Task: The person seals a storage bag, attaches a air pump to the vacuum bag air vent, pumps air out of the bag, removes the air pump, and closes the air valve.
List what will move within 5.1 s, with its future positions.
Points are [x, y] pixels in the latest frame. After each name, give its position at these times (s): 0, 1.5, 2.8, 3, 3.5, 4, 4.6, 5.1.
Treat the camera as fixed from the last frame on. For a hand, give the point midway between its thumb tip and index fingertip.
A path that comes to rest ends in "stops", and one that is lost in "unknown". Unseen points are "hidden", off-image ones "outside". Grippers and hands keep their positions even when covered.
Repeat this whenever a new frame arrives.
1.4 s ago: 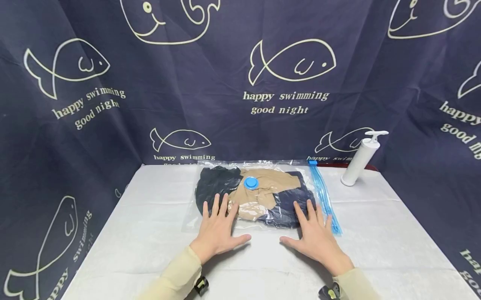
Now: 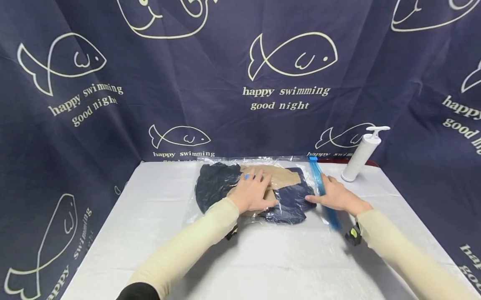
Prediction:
clear vacuum storage bag with clothes: [259, 193] [251, 204] [246, 209] [247, 209] [246, 209] [245, 204] stops
blue zipper slider clip: [313, 158] [313, 158] [313, 158] [313, 158] [307, 169] [297, 154] [289, 158] [293, 165]
left hand: [279, 188] [281, 209] [301, 172] [304, 170] [303, 172] [296, 158] [294, 160] [292, 162]
right hand: [319, 185] [321, 197] [314, 184] [311, 183] [309, 174] [302, 157] [297, 162] [300, 171]

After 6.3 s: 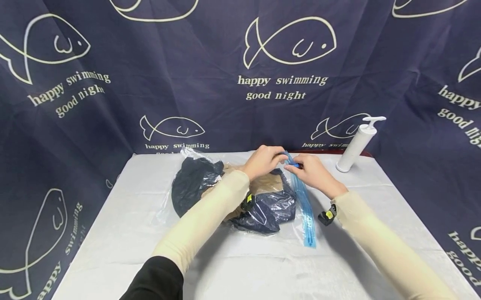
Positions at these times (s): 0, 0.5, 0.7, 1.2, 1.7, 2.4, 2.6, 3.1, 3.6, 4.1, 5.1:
clear vacuum storage bag with clothes: [238, 194] [238, 194] [238, 193] [236, 190] [236, 189] [236, 189] [236, 189] [234, 189] [230, 186] stops
blue zipper slider clip: [298, 165] [299, 168] [302, 170] [301, 170] [295, 160] [295, 165] [296, 166] [298, 171] [297, 176] [295, 169] [297, 174]
left hand: [293, 157] [290, 157] [289, 152] [281, 146] [280, 145] [280, 151] [278, 149] [276, 147] [269, 144] [266, 142] [263, 139]
right hand: [297, 169] [300, 172] [302, 174] [300, 174] [292, 162] [294, 168] [296, 170] [298, 176] [297, 180] [296, 173] [297, 178]

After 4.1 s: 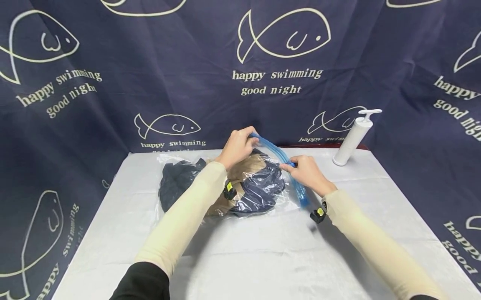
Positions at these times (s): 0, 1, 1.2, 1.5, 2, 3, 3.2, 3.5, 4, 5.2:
blue zipper slider clip: [292, 164] [298, 173] [298, 176] [298, 179] [294, 182] [293, 180] [295, 181] [299, 189] [298, 190] [308, 217]
left hand: [262, 138] [259, 135] [258, 133] [256, 132] [255, 135] [252, 130] [251, 130] [245, 127] [242, 130] [252, 136]
right hand: [292, 168] [293, 173] [295, 175] [295, 178] [294, 185] [295, 179] [296, 182] [301, 190] [300, 193] [294, 182]

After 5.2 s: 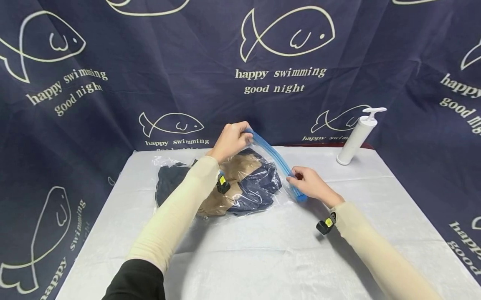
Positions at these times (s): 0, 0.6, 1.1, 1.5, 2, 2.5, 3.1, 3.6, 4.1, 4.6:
clear vacuum storage bag with clothes: [224, 182] [231, 186] [237, 187] [238, 187] [239, 187] [240, 185] [245, 185] stops
left hand: [255, 135] [272, 137] [261, 151] [228, 185] [205, 193] [216, 192] [216, 196] [214, 199] stops
right hand: [296, 180] [307, 185] [311, 187] [306, 178] [260, 174] [230, 178] [238, 180] stops

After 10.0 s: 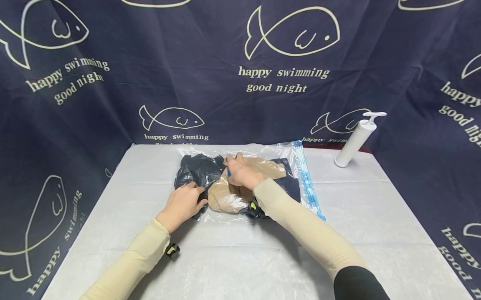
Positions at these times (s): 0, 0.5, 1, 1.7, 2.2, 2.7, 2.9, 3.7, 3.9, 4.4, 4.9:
round blue valve cap: [229, 173] [229, 174] [229, 173] [229, 173] [229, 173] [231, 172] [231, 171] [305, 169] [341, 177] [375, 189] [373, 186]
right hand: [233, 171] [234, 177] [235, 177] [231, 178] [234, 175] [236, 174] [236, 172] [306, 170] [342, 178] [381, 194] [379, 189]

